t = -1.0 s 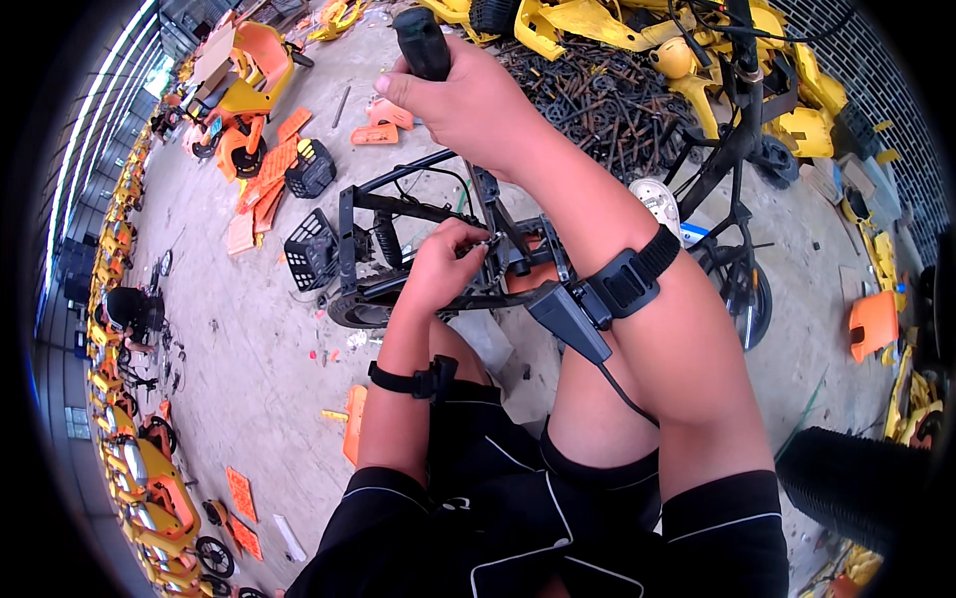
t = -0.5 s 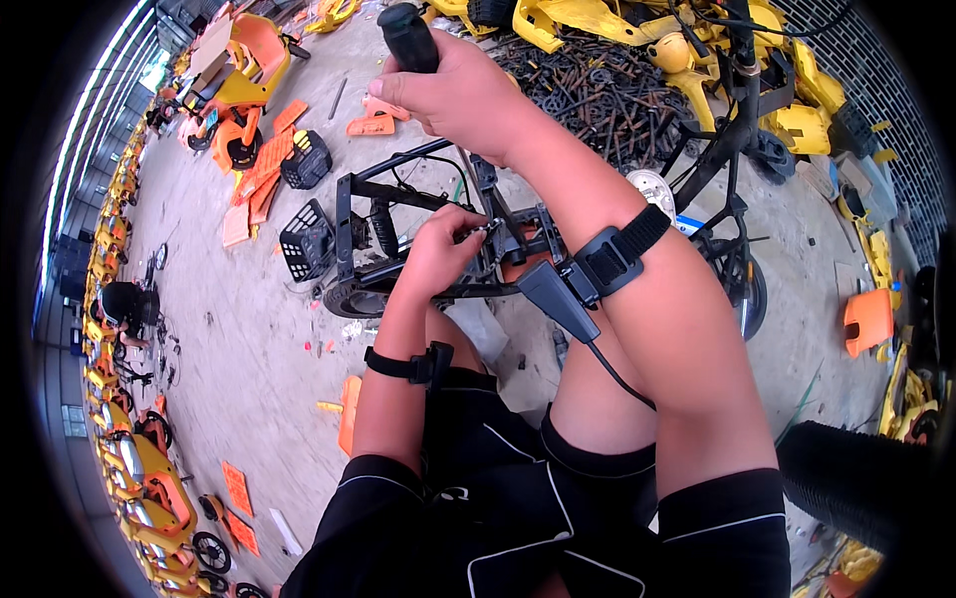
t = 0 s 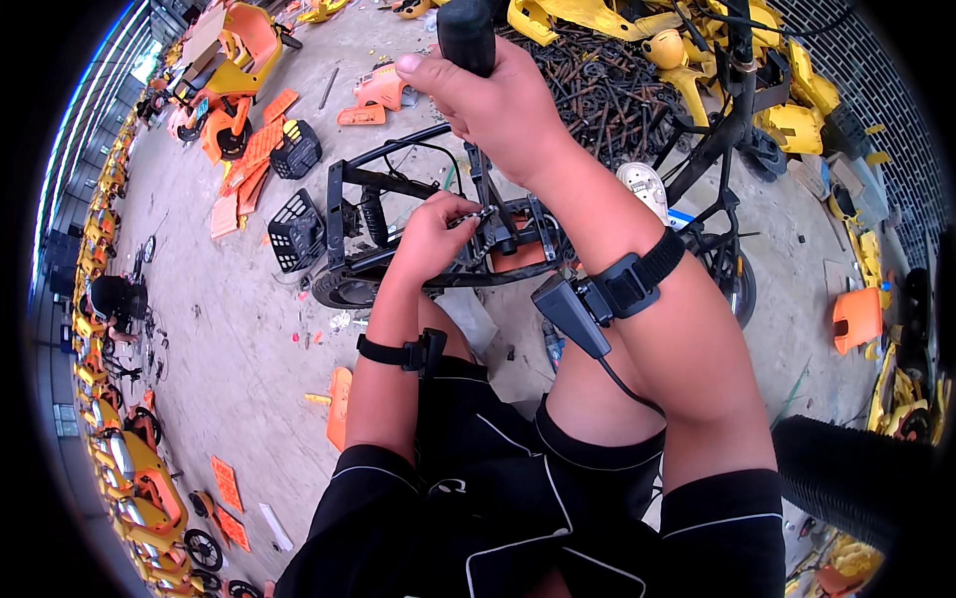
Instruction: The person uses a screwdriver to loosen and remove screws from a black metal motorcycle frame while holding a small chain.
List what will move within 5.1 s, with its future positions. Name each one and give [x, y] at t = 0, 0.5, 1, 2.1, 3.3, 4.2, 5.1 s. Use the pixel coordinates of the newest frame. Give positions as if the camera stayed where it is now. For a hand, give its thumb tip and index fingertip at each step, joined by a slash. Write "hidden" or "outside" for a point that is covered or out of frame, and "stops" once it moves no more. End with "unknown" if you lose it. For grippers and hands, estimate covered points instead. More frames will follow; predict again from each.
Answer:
long screwdriver with black handle: [468, 45] [425, 133] [555, 54] [646, 93] [579, 225] [536, 190] [702, 300]
small metal chain: [478, 215] [473, 216] [474, 215] [479, 214] [470, 259] [566, 338] [472, 251]
left hand: [476, 223]/[477, 211] [478, 224]/[481, 211] [474, 222]/[478, 209] [476, 221]/[479, 208] [427, 237]/[482, 242] [458, 285]/[494, 299] [390, 251]/[412, 226]
right hand: [400, 78]/[424, 90] [400, 207]/[412, 189] [487, 54]/[495, 75] [660, 40]/[644, 25] [499, 239]/[479, 216] [487, 249]/[490, 236] [722, 324]/[710, 256]

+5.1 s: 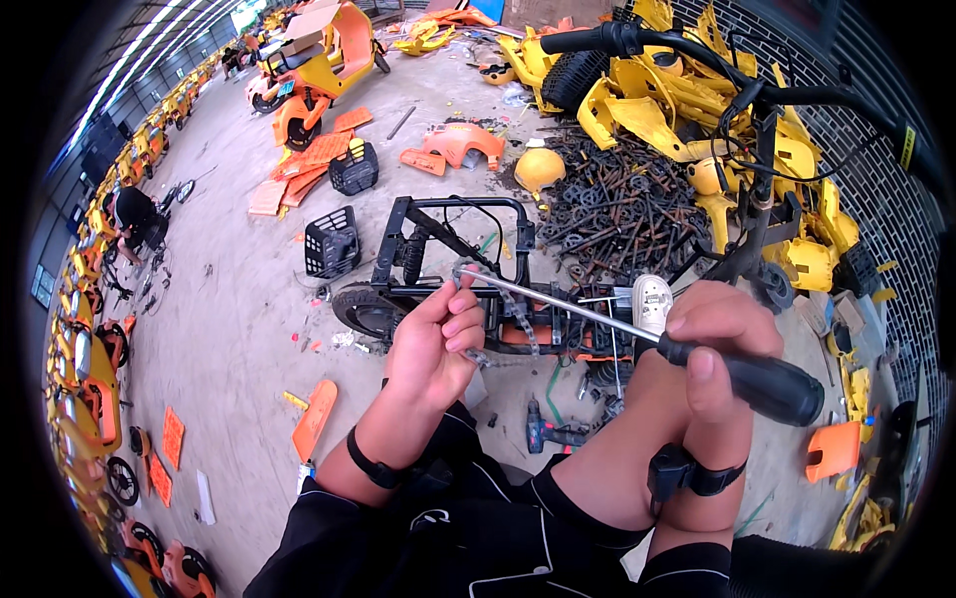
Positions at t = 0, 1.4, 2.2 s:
long screwdriver with black handle: [669, 347] [511, 413] [510, 418]
small metal chain: [509, 303] [381, 249] [411, 263]
left hand: [446, 282]/[471, 270] [383, 266]/[404, 242] [410, 274]/[439, 265]
right hand: [679, 360]/[679, 323] [503, 456]/[502, 423] [495, 457]/[504, 424]

